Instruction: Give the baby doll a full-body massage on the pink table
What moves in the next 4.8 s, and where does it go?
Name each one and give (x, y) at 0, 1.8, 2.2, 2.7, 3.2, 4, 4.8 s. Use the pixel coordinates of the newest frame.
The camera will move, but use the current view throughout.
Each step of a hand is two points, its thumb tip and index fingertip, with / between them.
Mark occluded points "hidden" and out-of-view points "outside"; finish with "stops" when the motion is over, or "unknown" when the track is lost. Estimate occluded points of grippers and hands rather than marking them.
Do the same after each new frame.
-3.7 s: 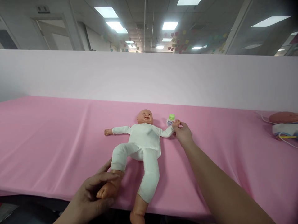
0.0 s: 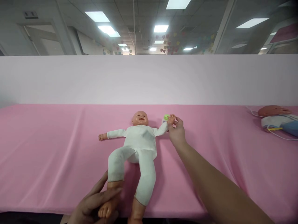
left hand: (117, 207)/(119, 186) (110, 193)/(114, 173) (127, 167)/(131, 153) (119, 194)/(123, 175) unknown
right hand: (168, 122)/(173, 117) (157, 129)/(165, 115) (148, 140)/(142, 131) (155, 130)/(156, 129) (172, 129)/(176, 125) (149, 141)/(141, 140) (172, 127)/(178, 124)

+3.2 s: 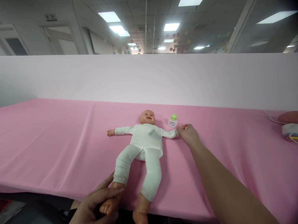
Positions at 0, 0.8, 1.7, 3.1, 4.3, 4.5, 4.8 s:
right hand: (178, 129)/(183, 126) (155, 140)/(147, 138) (179, 128)/(185, 125) (180, 125)/(187, 122) (163, 203)/(164, 174) (160, 204)/(154, 189) (157, 201)/(153, 188)

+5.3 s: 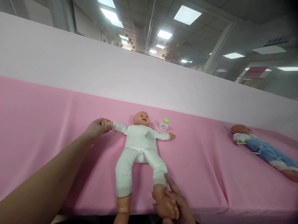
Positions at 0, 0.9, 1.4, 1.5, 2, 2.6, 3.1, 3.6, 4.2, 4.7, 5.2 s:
left hand: (115, 124)/(111, 123) (139, 133)/(141, 132) (112, 122)/(112, 122) (112, 122)/(111, 122) (136, 130)/(137, 123) (136, 129)/(137, 122) unknown
right hand: (155, 209)/(165, 182) (153, 149)/(154, 140) unknown

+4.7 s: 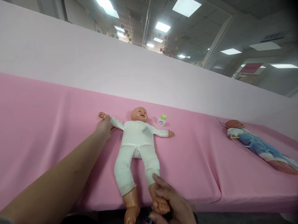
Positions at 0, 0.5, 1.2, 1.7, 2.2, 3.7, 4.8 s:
right hand: (152, 212)/(156, 190) (154, 205)/(157, 184) (152, 163)/(153, 151) (162, 217)/(161, 197) (158, 197)/(157, 181) (157, 206)/(158, 188) (159, 187)/(159, 173)

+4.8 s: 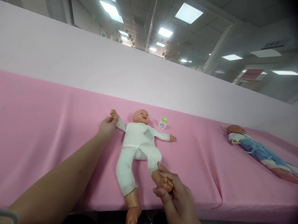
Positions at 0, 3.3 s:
left hand: (118, 117)/(117, 120) (144, 129)/(141, 129)
right hand: (160, 189)/(160, 175) (153, 139)/(151, 139)

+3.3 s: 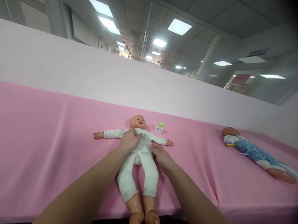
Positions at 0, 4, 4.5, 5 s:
baby doll in white outfit: (137, 147) hidden (136, 152) (131, 142)

